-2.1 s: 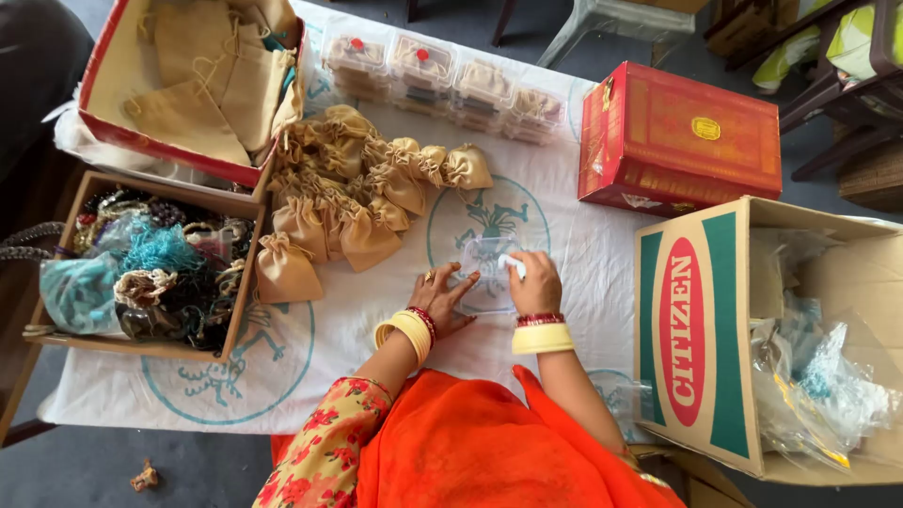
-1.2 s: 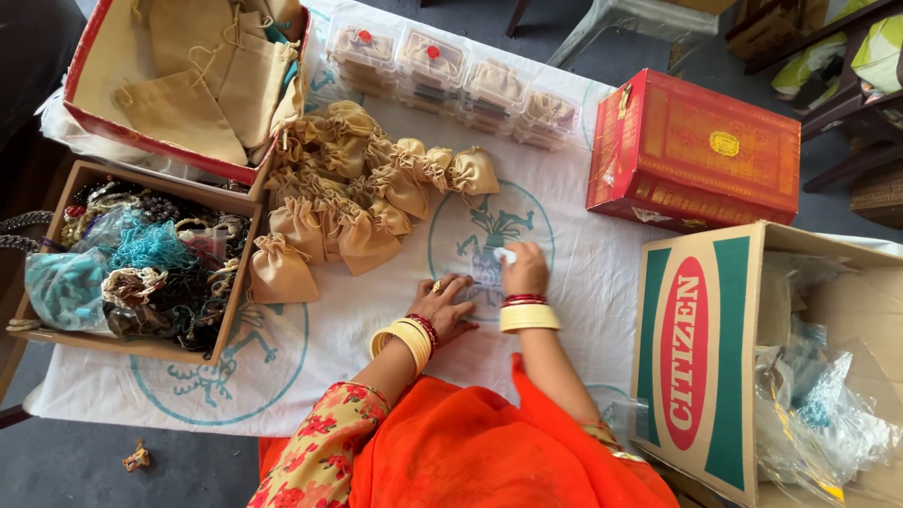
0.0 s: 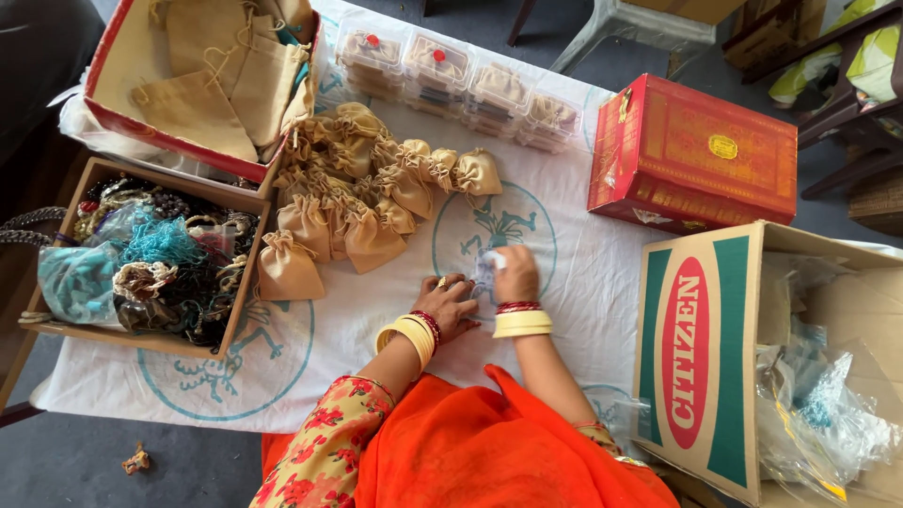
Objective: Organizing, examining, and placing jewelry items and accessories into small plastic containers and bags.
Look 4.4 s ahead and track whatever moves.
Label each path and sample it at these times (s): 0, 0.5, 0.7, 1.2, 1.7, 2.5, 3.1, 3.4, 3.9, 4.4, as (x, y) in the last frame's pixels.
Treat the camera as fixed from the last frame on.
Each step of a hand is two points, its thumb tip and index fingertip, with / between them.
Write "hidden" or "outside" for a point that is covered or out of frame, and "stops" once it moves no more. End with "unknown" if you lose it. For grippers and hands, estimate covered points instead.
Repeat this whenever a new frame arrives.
clear plastic hinged container: (480, 279) (486, 279) (480, 285) (478, 285) (491, 279) (502, 269) (486, 272) (509, 284) (503, 279) (506, 278)
small white wiping cloth: (495, 260) (510, 258) (490, 279) (487, 272) (565, 304) (548, 342) (544, 338) (540, 315) (532, 309) (532, 310)
left hand: (476, 326)/(472, 309) (476, 325)/(473, 308) (474, 326)/(471, 309) (474, 326)/(472, 308) (471, 323)/(471, 308) (471, 268)/(477, 288) (467, 264)/(442, 253) (486, 324)/(503, 295) (481, 328)/(494, 293) (485, 336)/(494, 294)
right hand: (495, 262)/(495, 252) (507, 260)/(511, 252) (488, 279)/(487, 269) (483, 271)/(484, 259) (555, 309)/(556, 296) (557, 342)/(554, 328) (553, 335)/(551, 324) (542, 315)/(551, 306) (533, 318)/(530, 305) (531, 321)/(532, 307)

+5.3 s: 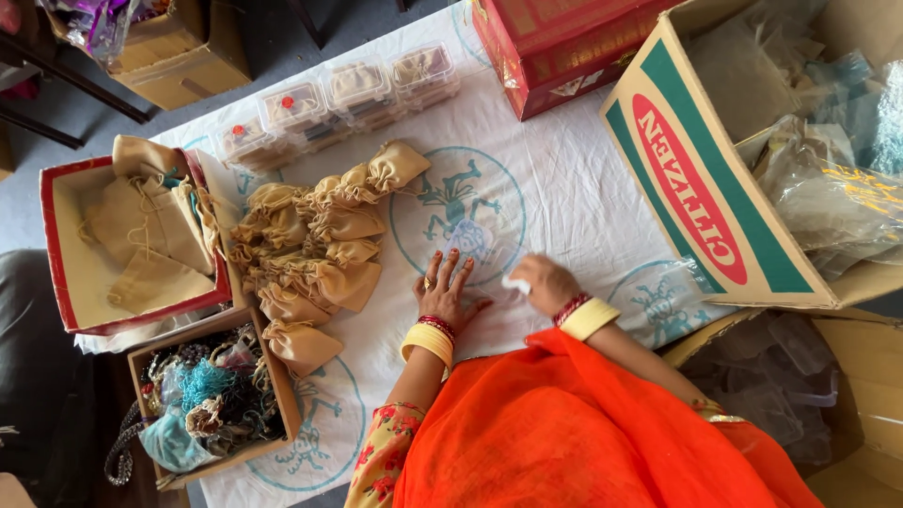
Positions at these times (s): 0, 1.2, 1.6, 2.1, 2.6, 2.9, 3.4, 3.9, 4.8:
clear plastic hinged container: (470, 244) (472, 246) (466, 246) (466, 239) (464, 245) (463, 249) (464, 248) (459, 260) (495, 263)
small white wiping cloth: (516, 284) (533, 274) (486, 298) (521, 271) (493, 225) (450, 285) (451, 278) (464, 236) (531, 240)
left hand: (488, 305)/(469, 262) (488, 312)/(472, 263) (484, 309)/(467, 262) (488, 305)/(466, 259) (483, 293)/(467, 260) (474, 292)/(435, 258) (480, 295)/(434, 257) (484, 297)/(433, 256) (499, 286)/(475, 251)
right hand: (518, 290)/(506, 287) (531, 278)/(527, 272) (495, 300)/(490, 300) (529, 275)/(520, 268) (490, 233)/(493, 217) (458, 287)/(446, 280) (459, 275)/(447, 269) (470, 235)/(459, 230) (526, 241)/(527, 227)

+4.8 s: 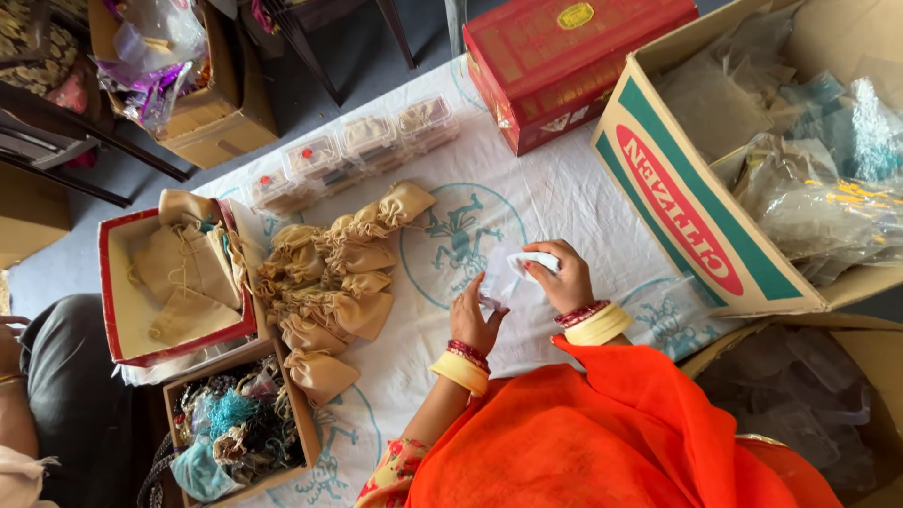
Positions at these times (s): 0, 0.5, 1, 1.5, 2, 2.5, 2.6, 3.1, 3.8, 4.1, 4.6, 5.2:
clear plastic hinged container: (501, 285) (514, 294) (515, 298) (484, 283) (487, 271) (483, 263) (480, 248) (497, 297) (497, 315) (500, 296) (481, 272) (481, 272)
small white wiping cloth: (533, 262) (526, 263) (525, 269) (508, 304) (513, 305) (515, 299) (529, 300) (528, 293) (542, 303) (550, 308) (596, 298) (596, 298)
left hand: (507, 309)/(482, 275) (518, 326)/(499, 323) (514, 331)/(500, 325) (464, 285)/(495, 277) (449, 268)/(487, 271) (448, 275)/(478, 266) (467, 274)/(480, 260) (502, 328)/(495, 316) (511, 333)/(497, 304) (497, 327)/(478, 307) (475, 327)/(441, 298) (339, 362)/(296, 347)
right hand: (529, 264)/(529, 250) (523, 264)/(520, 255) (522, 271)/(520, 263) (502, 306)/(500, 295) (509, 306)/(506, 296) (506, 302)/(506, 294) (522, 305)/(517, 294) (532, 294)/(526, 284) (520, 321)/(511, 325) (547, 309)/(538, 303) (525, 348)/(522, 336) (540, 360)/(540, 354)

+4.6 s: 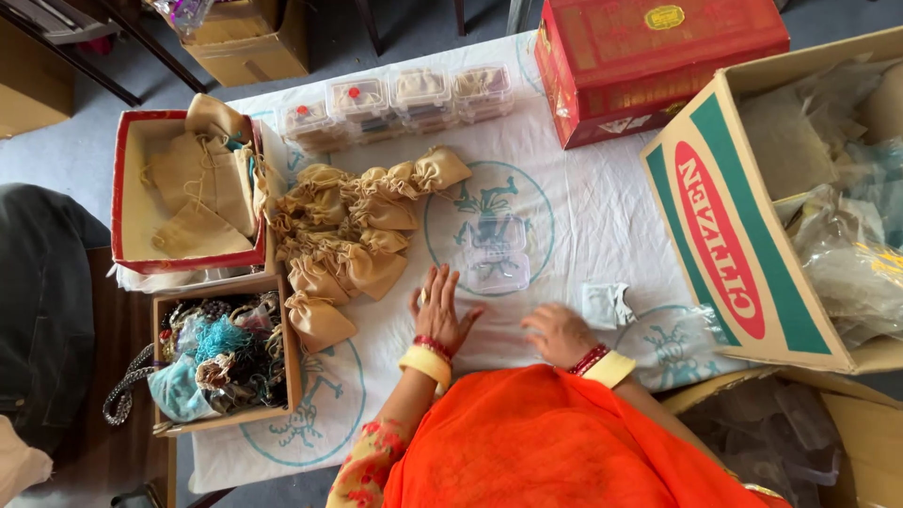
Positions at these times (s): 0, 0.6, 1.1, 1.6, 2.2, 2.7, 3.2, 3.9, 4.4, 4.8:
clear plastic hinged container: (497, 257) (497, 257) (497, 257) (497, 257) (497, 257) (495, 268) (496, 271) (493, 273) (501, 276) (499, 285)
beige drawstring pouch: (319, 322) (317, 310) (401, 308) (524, 298) (501, 273) (502, 287) stops
left hand: (481, 309)/(454, 273) (337, 316)/(298, 293) (400, 313)/(389, 284) (517, 294)/(514, 279) (493, 300)/(492, 283) (499, 301)/(485, 264) (500, 298)/(491, 283) (495, 287)/(441, 242) (473, 286)/(455, 244) (487, 290)/(477, 264)
right hand: (528, 339)/(527, 328) (536, 354)/(537, 348) (516, 328)/(517, 315) (531, 302)/(535, 295) (510, 293)/(507, 276) (519, 297)/(517, 274) (515, 294)/(506, 275) (513, 287)/(502, 281) (531, 276)/(522, 270) (532, 272)/(536, 237)

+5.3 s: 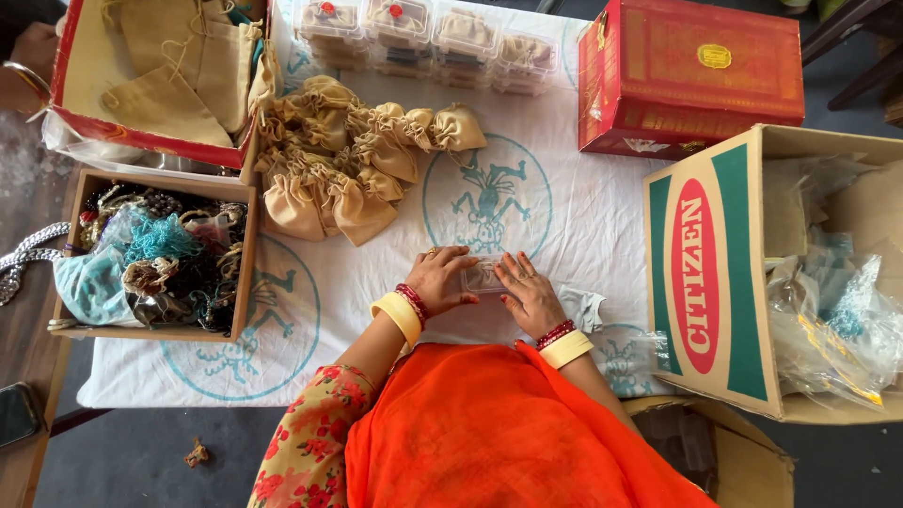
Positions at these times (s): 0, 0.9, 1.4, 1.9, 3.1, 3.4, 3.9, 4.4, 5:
clear plastic hinged container: (483, 277) (493, 275) (496, 287) (551, 109) (527, 51) (554, 47) stops
beige drawstring pouch: (483, 278) (495, 276) (498, 288) (550, 105) (553, 59) (553, 47) stops
left hand: (476, 301)/(474, 258) (477, 299)/(477, 265) (454, 271)/(428, 239) (459, 265)/(433, 246) (460, 266)/(435, 246) (461, 266)/(437, 246) (453, 258)/(431, 235) (436, 261)/(417, 234) (437, 267)/(423, 234)
right hand: (504, 297)/(497, 266) (525, 293)/(505, 271) (514, 303)/(507, 271) (560, 138)/(578, 94) (489, 77)/(484, 51) (503, 119)/(501, 95) (612, 294)/(617, 279) (605, 442)/(638, 445) (582, 419)/(595, 414)

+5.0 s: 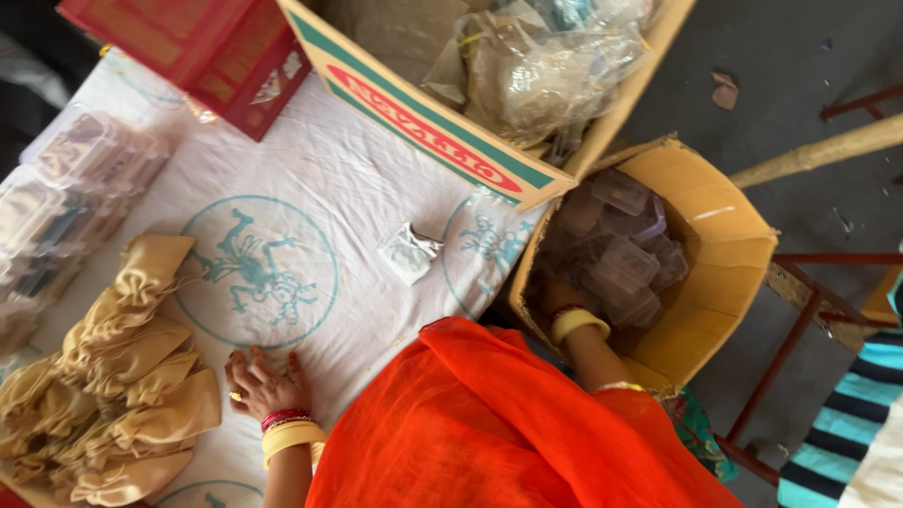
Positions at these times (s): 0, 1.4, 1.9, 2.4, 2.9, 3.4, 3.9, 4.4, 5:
small white wiping cloth: (411, 254) (411, 254) (412, 252) (414, 253) (313, 297) stops
clear plastic hinged container: hidden (295, 311) (309, 293) (308, 293) (294, 303) stops
left hand: (293, 353)/(253, 348) (342, 333)/(274, 306) (347, 328)/(292, 308) (349, 331)/(289, 308) (350, 335)/(296, 313) stops
right hand: (528, 292)/(534, 276) (382, 256)/(373, 232) (412, 275)/(404, 231) (414, 258)/(403, 243) (326, 294)/(326, 296) (339, 294)/(346, 294) (319, 325)/(318, 328) (322, 301)/(318, 304) (333, 302)/(325, 303)

